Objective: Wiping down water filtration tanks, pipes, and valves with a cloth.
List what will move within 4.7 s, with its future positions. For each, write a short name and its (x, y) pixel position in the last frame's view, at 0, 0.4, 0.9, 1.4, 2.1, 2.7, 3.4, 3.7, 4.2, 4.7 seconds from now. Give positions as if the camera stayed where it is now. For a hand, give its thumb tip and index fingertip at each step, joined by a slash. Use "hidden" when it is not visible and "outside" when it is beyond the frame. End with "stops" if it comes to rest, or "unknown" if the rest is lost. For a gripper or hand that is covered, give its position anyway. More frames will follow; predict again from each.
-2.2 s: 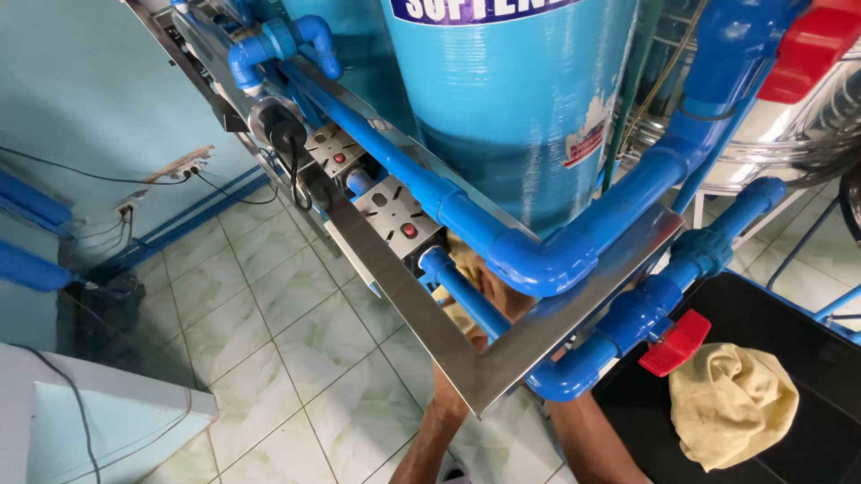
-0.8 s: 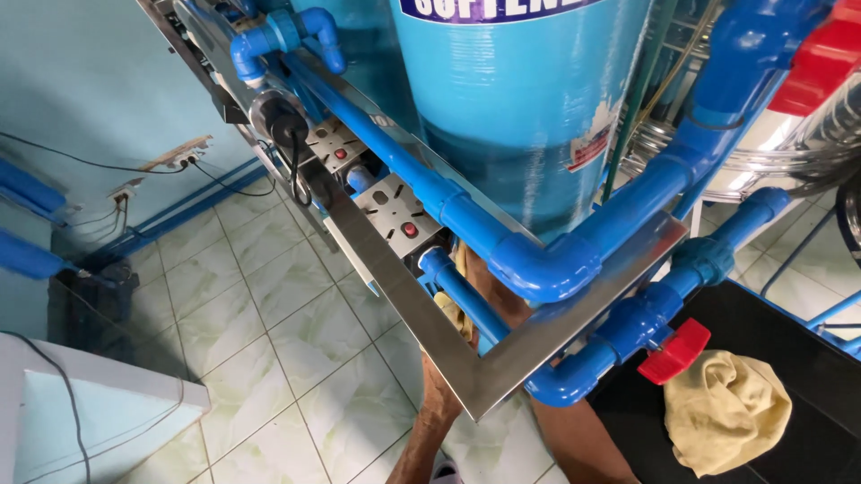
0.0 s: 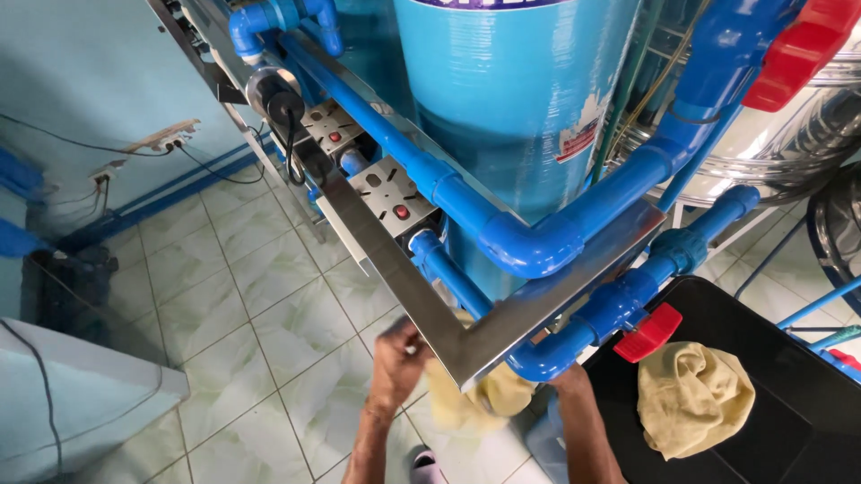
yellow cloth: (476, 393) (463, 378) (463, 247) (450, 245) (465, 276) (444, 267) (470, 344) (411, 361) (385, 296) (392, 257)
left hand: (432, 345)/(437, 327) (453, 353)/(463, 345) (430, 324)/(445, 310) (443, 326)/(455, 311) (474, 316)/(482, 291) (436, 323)/(454, 306) (451, 367)/(456, 351) (436, 370)/(437, 358) (413, 319)/(416, 303) (434, 256)/(430, 242)
right hand: (533, 340)/(517, 330) (483, 341)/(481, 335) (462, 295)/(461, 288) (444, 242)/(444, 234) (443, 247)/(447, 237) (527, 309)/(529, 294) (478, 331)/(481, 313) (404, 364)/(398, 355) (353, 327)/(351, 295) (423, 293)/(424, 275)

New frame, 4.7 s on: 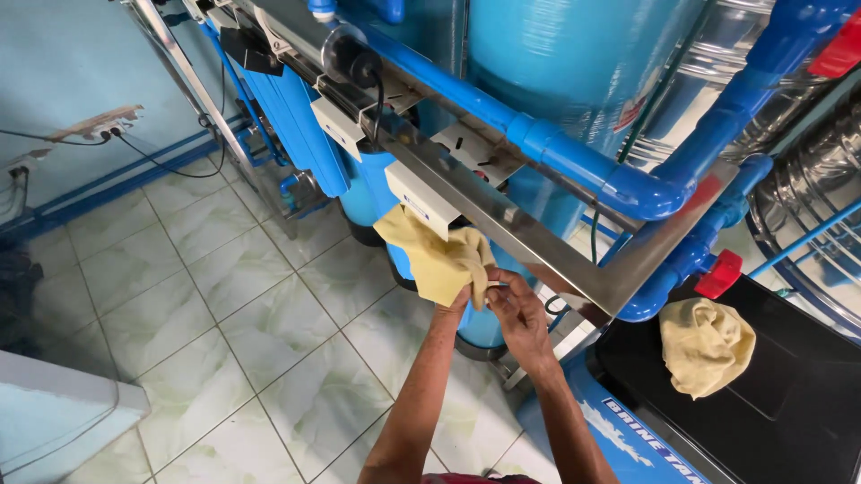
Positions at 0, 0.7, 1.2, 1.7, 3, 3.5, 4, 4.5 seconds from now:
yellow cloth: (439, 258) (422, 260) (434, 260) (417, 245) (425, 265) (439, 317) (482, 350) (454, 291)
left hand: (473, 255)/(467, 240) (467, 254)/(453, 232) (480, 264)/(471, 245) (442, 244)/(433, 224) (448, 261)/(443, 251) (453, 322)/(450, 300) (443, 345)/(471, 346) (427, 316)/(448, 305)
right hand: (492, 294)/(488, 276) (482, 296)/(475, 284) (478, 303)/(470, 294) (457, 311)/(450, 304) (467, 335)/(463, 320) (477, 344)/(487, 318) (509, 325)/(523, 289) (457, 292)/(457, 273)

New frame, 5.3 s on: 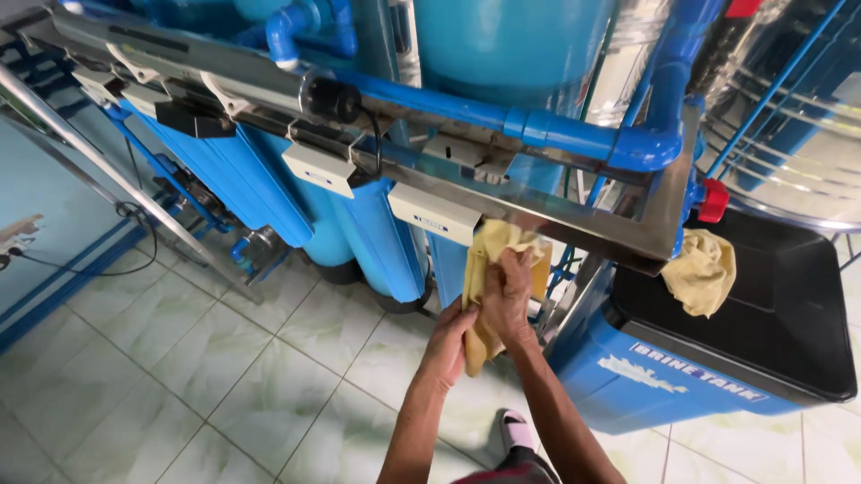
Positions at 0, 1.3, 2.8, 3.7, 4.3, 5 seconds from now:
yellow cloth: (490, 276) (502, 318) (453, 333) (431, 274) (435, 281) (403, 326)
left hand: (473, 312)/(480, 294) (483, 327)/(490, 311) (459, 327)/(461, 314) (438, 259)/(427, 247) (447, 275)/(433, 257) (377, 352)/(403, 335)
right hand: (495, 263)/(492, 247) (503, 249)/(500, 249) (451, 368)/(447, 365) (537, 343)/(519, 335) (512, 351)/(500, 322) (404, 312)/(408, 263)

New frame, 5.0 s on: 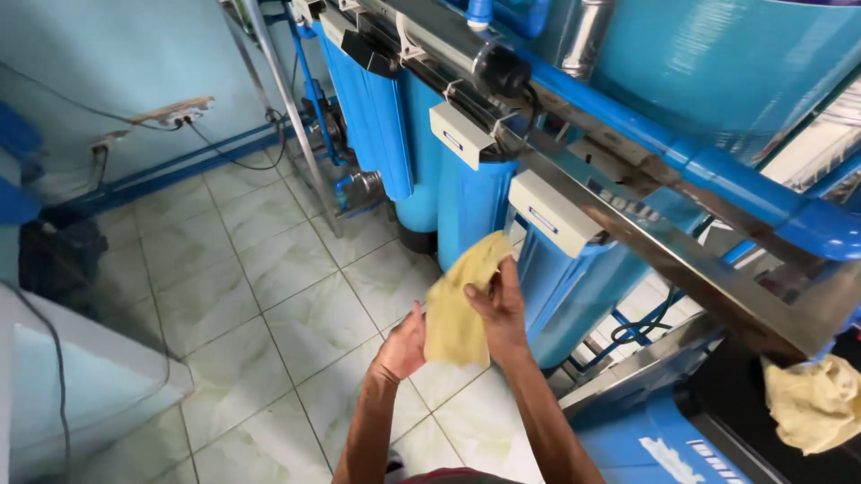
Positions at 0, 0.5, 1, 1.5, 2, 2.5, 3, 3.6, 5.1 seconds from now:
yellow cloth: (464, 304) (472, 216) (476, 211) (478, 216) (485, 225) (498, 219) (497, 215) (491, 216) (489, 217)
left hand: (432, 316)/(460, 313) (464, 239)/(476, 228) (474, 231)/(486, 223) (476, 239)/(486, 231) (470, 250)/(480, 240) (485, 233)/(495, 226) (479, 238)/(491, 229) (471, 245)/(480, 237) (477, 248)/(487, 239)
right hand: (471, 291)/(493, 250) (481, 194)/(514, 163) (488, 185)/(502, 160) (486, 184)/(499, 161) (495, 213)/(510, 199) (526, 194)/(529, 192) (518, 198)/(522, 188) (498, 199)/(503, 177) (502, 192)/(508, 168)

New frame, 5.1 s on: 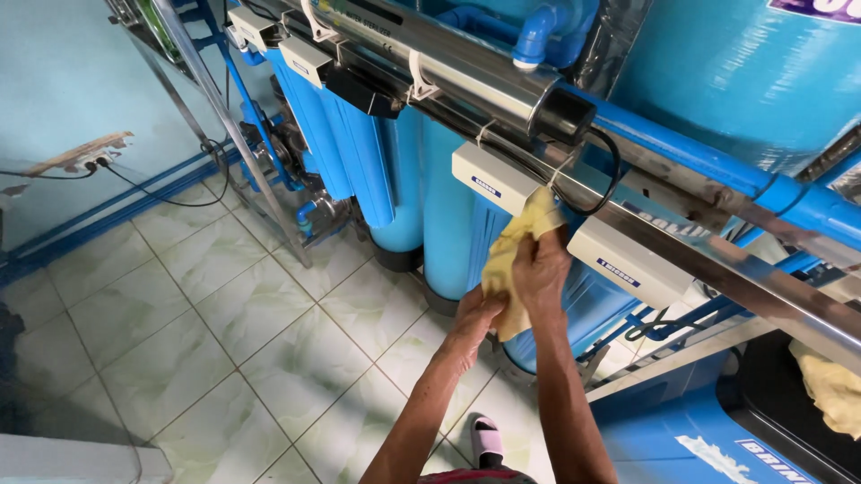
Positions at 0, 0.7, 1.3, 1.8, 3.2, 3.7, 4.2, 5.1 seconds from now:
yellow cloth: (514, 262) (524, 268) (534, 277) (536, 276) (510, 390) (519, 290) (536, 259) (546, 253)
left hand: (503, 296)/(508, 282) (506, 304)/(512, 290) (509, 316)/(517, 307) (513, 311)/(522, 306) (522, 374)/(520, 359) (543, 306)/(544, 291) (548, 281)/(554, 262) (558, 253)/(572, 231)
right hand: (528, 236)/(533, 209) (541, 241)/(561, 215) (547, 242)/(562, 225) (556, 237)/(577, 218) (495, 366)/(505, 354) (587, 354)/(578, 320) (525, 311)/(522, 293) (531, 289)/(528, 280)

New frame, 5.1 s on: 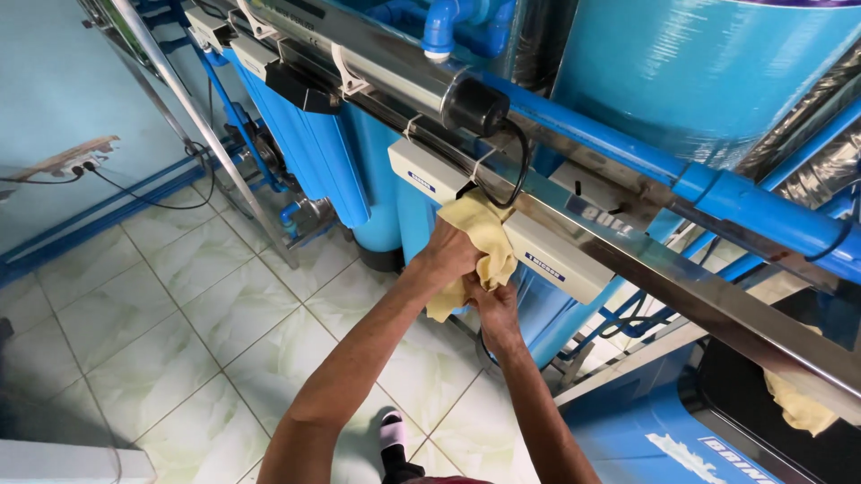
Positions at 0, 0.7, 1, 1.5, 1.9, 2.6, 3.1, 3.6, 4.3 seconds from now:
yellow cloth: (482, 245) (484, 238) (479, 252) (485, 257) (497, 259) (494, 261) (426, 291) (453, 244) (407, 285)
left hand: (493, 245)/(503, 223) (515, 266)/(514, 240) (493, 261)/(493, 243) (471, 234)/(493, 222) (505, 243)/(499, 227) (455, 259)/(455, 240) (424, 274)/(433, 254) (438, 269)/(444, 264) (366, 268)/(386, 259)
right hand: (469, 281)/(467, 273) (471, 279)/(468, 271) (477, 284)/(476, 270) (500, 297)/(501, 281) (485, 302)/(495, 281) (481, 299)/(481, 292) (462, 289)/(454, 286) (468, 222)/(477, 221) (470, 255)/(452, 260)

